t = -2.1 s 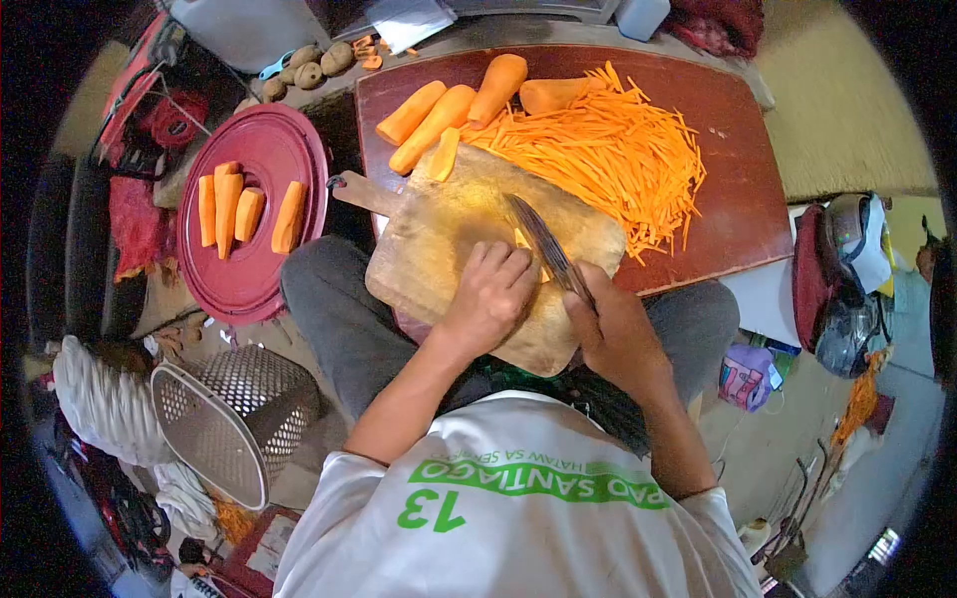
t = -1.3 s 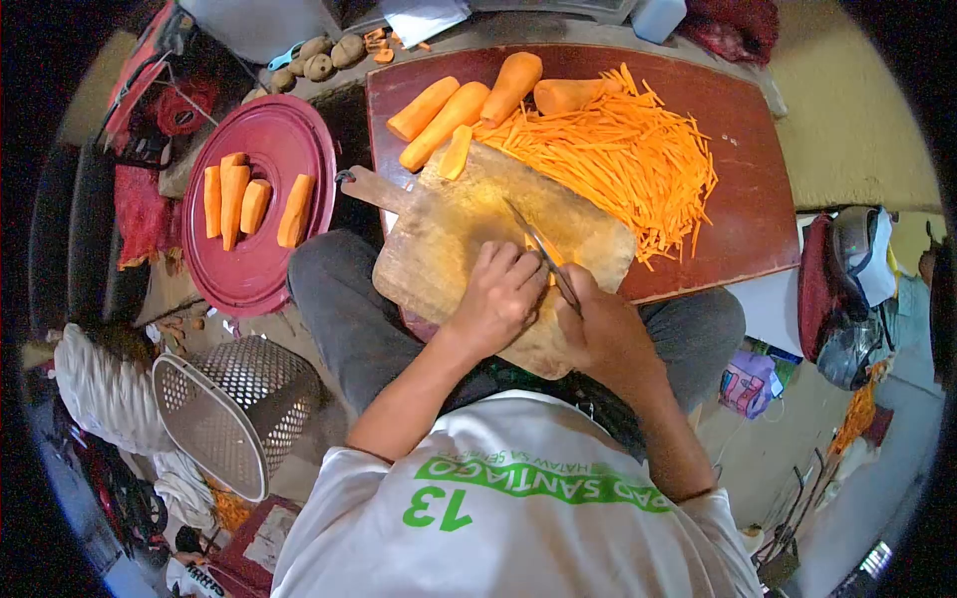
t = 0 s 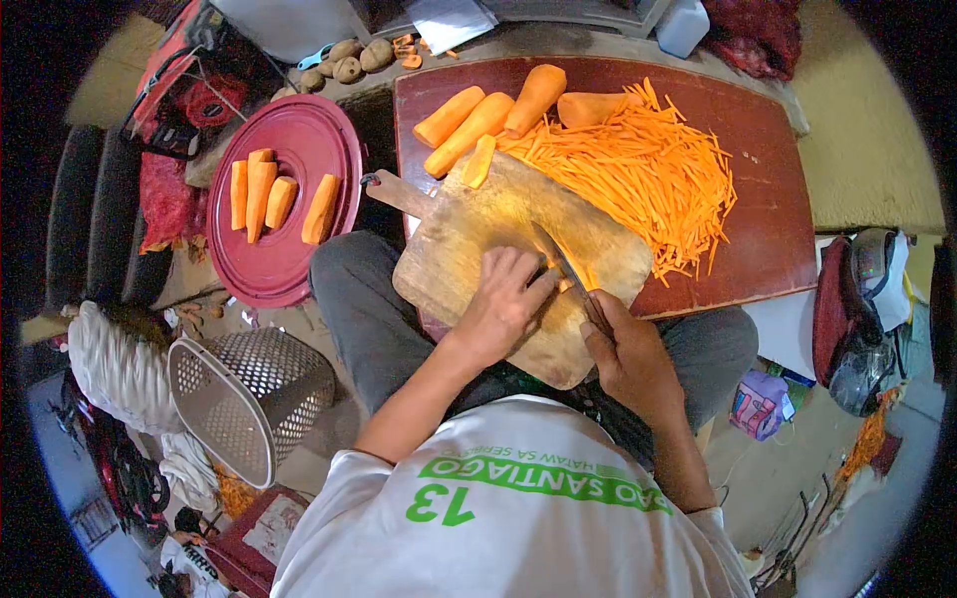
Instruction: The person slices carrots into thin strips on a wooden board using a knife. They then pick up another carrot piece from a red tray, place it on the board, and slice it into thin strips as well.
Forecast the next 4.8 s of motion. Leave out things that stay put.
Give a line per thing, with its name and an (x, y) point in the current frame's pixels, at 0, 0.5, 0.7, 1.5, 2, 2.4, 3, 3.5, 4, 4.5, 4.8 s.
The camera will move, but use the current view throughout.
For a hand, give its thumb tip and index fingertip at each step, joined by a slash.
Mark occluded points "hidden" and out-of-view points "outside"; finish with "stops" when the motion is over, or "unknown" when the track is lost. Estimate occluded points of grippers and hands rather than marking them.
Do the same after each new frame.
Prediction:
kitchen knife with wooden handle: (573, 280) (566, 277) (567, 271) (566, 272) (570, 250) (576, 283) (566, 283) (587, 260) (589, 286) (595, 292) (584, 291)
right hand: (585, 327)/(591, 308) (581, 331)/(586, 301) (582, 324)/(587, 299) (586, 323)/(590, 301) (582, 296)/(585, 272) (595, 335)/(597, 305) (583, 332)/(587, 308) (601, 306)/(601, 281) (608, 333)/(608, 314) (608, 344)/(615, 312) (594, 333)/(599, 302)

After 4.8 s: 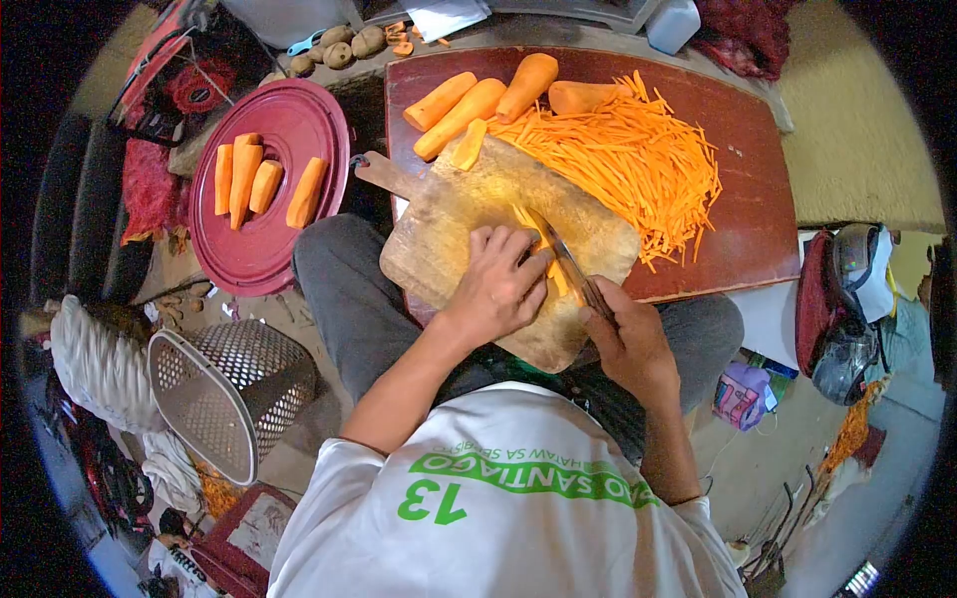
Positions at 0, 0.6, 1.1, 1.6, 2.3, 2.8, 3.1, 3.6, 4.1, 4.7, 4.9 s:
kitchen knife with wooden handle: (574, 272) (593, 285) (587, 290) (576, 300) (569, 262) (582, 309) (586, 319) (574, 303) (565, 270) (581, 288) (587, 321)
bunch of carrot slices and strips: (546, 254) (546, 256) (538, 240) (537, 238) (538, 235) (533, 238) (535, 238) (532, 234) (529, 236) (535, 237) (541, 247)
left hand: (540, 287)/(548, 256) (559, 299)/(556, 264) (546, 306)/(559, 280) (549, 304)/(557, 284) (550, 299)/(559, 280) (538, 280)/(538, 245) (537, 282)/(540, 249) (539, 287)/(544, 265) (538, 282)/(541, 265) (536, 281)/(541, 252) (539, 275)/(543, 242)
right hand: (585, 314)/(589, 284) (599, 336)/(609, 311) (592, 334)/(599, 307) (585, 347)/(592, 320) (576, 307)/(583, 283) (590, 359)/(601, 327) (596, 371)/(605, 341) (584, 353)/(592, 327) (573, 316)/(582, 290) (587, 332)/(595, 309) (589, 356)/(594, 326)

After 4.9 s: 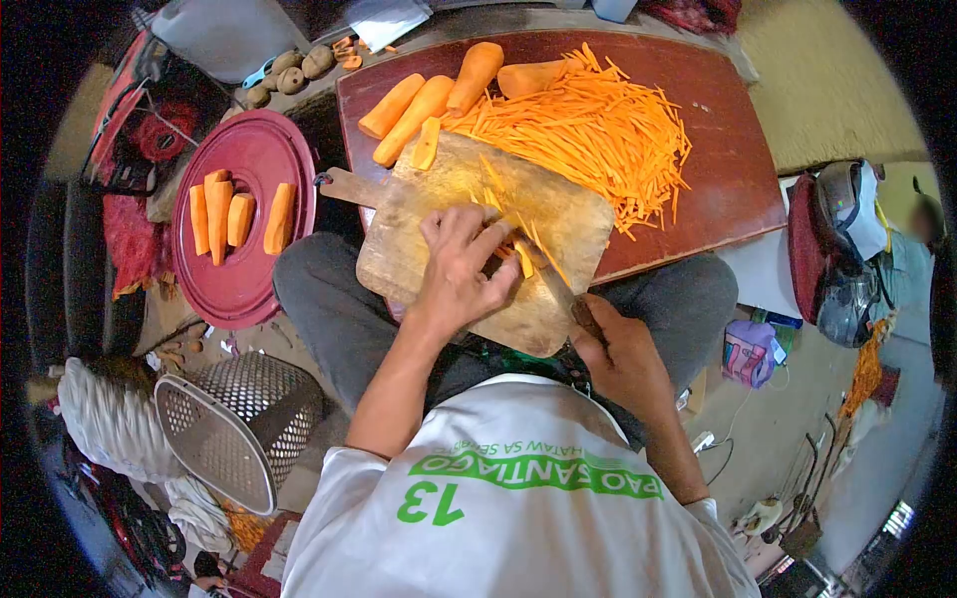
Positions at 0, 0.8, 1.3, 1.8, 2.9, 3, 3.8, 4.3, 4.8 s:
kitchen knife with wooden handle: (568, 299) (567, 283) (557, 285) (552, 281) (571, 280) (563, 282) (552, 283) (551, 280) (544, 268)
bunch of carrot slices and strips: (510, 232) (506, 231) (506, 229) (502, 227) (483, 226) (481, 227) (505, 237) stops
left hand: (513, 260)/(511, 227) (514, 271)/(521, 251) (518, 265)/(523, 250) (515, 267)/(521, 251) (474, 245)/(468, 204) (478, 244)/(473, 206) (511, 268)/(516, 247) stops
right hand: (576, 333)/(577, 303) (585, 328)/(587, 297) (570, 326)/(574, 297) (569, 319)/(574, 308) (589, 322)/(591, 286) (580, 325)/(582, 291) (570, 329)/(575, 291) (570, 332)/(570, 290) (560, 307)/(560, 277)

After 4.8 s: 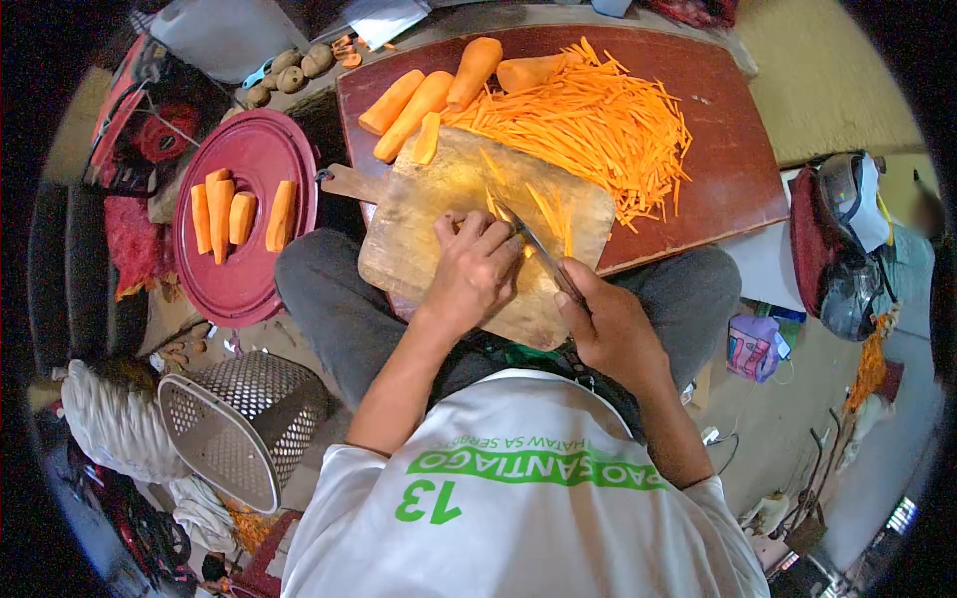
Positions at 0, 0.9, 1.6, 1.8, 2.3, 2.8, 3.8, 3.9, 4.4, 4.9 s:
kitchen knife with wooden handle: (546, 260) (541, 252) (543, 254) (555, 276) (551, 274) (553, 271) (577, 253) (582, 247) (607, 261) (594, 276)
bunch of carrot slices and strips: (508, 226) (506, 224) (510, 226) (511, 228) (513, 231) (511, 228) (510, 216) (514, 210) (546, 195) (554, 198)
left hand: (511, 264)/(520, 244) (514, 270)/(522, 247) (516, 266)/(522, 248) (513, 274)/(524, 245) (518, 266)/(520, 254) (507, 274)/(521, 245) (506, 253)/(504, 238) (507, 250)/(504, 234) (528, 218)/(528, 191) (521, 210)/(523, 177)
right hand: (562, 299)/(562, 269) (550, 290)/(555, 266) (561, 301)/(566, 278) (572, 314)/(573, 294) (568, 311)/(569, 291) (571, 309)/(571, 295) (590, 292)/(590, 271) (599, 287)/(598, 266) (613, 307)/(621, 267) (601, 324)/(608, 285)

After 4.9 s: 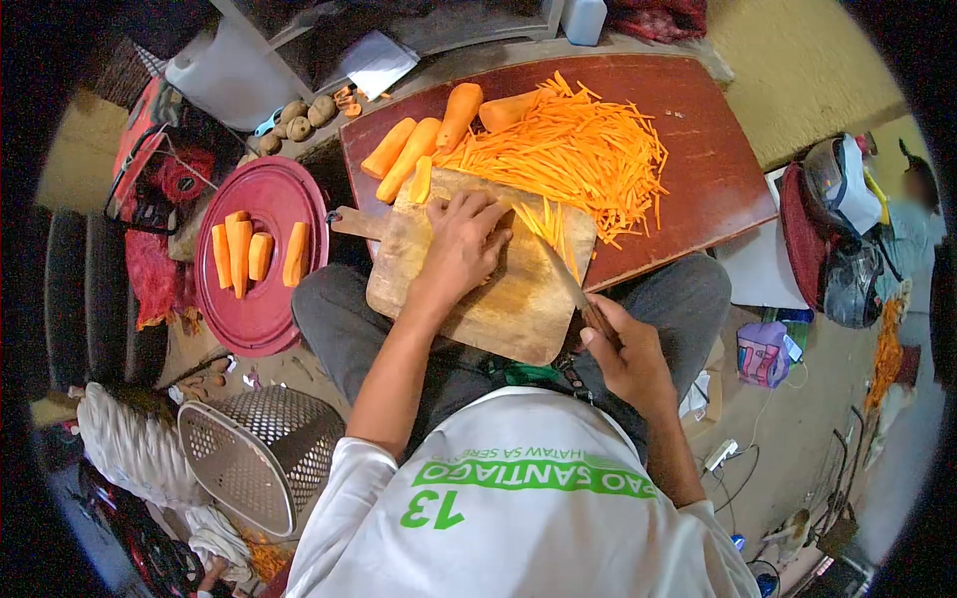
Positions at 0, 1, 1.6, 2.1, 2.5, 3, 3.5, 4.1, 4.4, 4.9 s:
kitchen knife with wooden handle: (574, 290) (600, 263) (558, 257) (529, 276) (532, 268) (626, 169) (618, 183) (537, 277) (579, 185) (556, 242)
bunch of carrot slices and strips: (535, 224) (496, 245) (499, 248) (494, 255) (497, 242) (587, 140) hidden hidden hidden hidden
left hand: (507, 237)/(506, 207) (456, 283)/(451, 256) (479, 262)/(477, 236) (479, 267)/(483, 240) (482, 258)/(496, 232) (559, 149)/(583, 130) (553, 179)/(575, 149) (399, 198)/(396, 187) (417, 203)/(410, 184) (423, 212)/(424, 201)
right hand: (584, 333)/(589, 297) (610, 297)/(609, 274) (578, 281)/(570, 259) (551, 278)/(541, 284) (554, 268)/(542, 276) (643, 170)/(628, 167) (639, 187)/(625, 184) (572, 298)/(563, 277) (600, 212)/(597, 189) (581, 283)/(579, 249)

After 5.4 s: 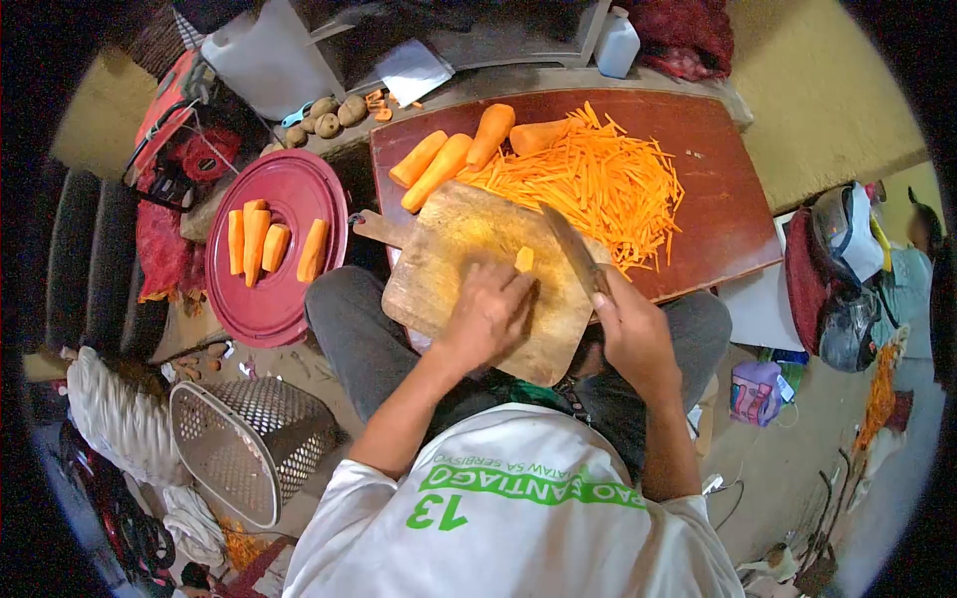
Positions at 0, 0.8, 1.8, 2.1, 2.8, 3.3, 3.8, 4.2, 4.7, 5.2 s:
kitchen knife with wooden handle: (577, 256) (543, 284) (523, 276) (521, 283) (531, 299) (508, 272) (518, 288) (533, 274) (556, 228) (595, 217)
small flat carrot slab: (523, 265) (518, 277) (512, 273) (510, 275) (512, 280) (511, 281) (512, 287) (509, 279) hidden hidden
left hand: (527, 302)/(527, 288) (519, 316)/(528, 291) (519, 311)/(526, 291) (514, 309)/(523, 290) (504, 319)/(515, 292) (505, 319)/(513, 295) (505, 321)/(510, 297) (500, 311)/(505, 292) (483, 290)/(476, 283) (505, 258)/(497, 233)
right hand: (599, 294)/(603, 274) (560, 325)/(567, 300) (538, 310)/(541, 288) (535, 317)/(536, 297) (541, 332)/(545, 318) (528, 310)/(530, 293) (533, 321)/(542, 308) (552, 308)/(554, 293) (577, 250)/(578, 235) (610, 241)/(602, 203)

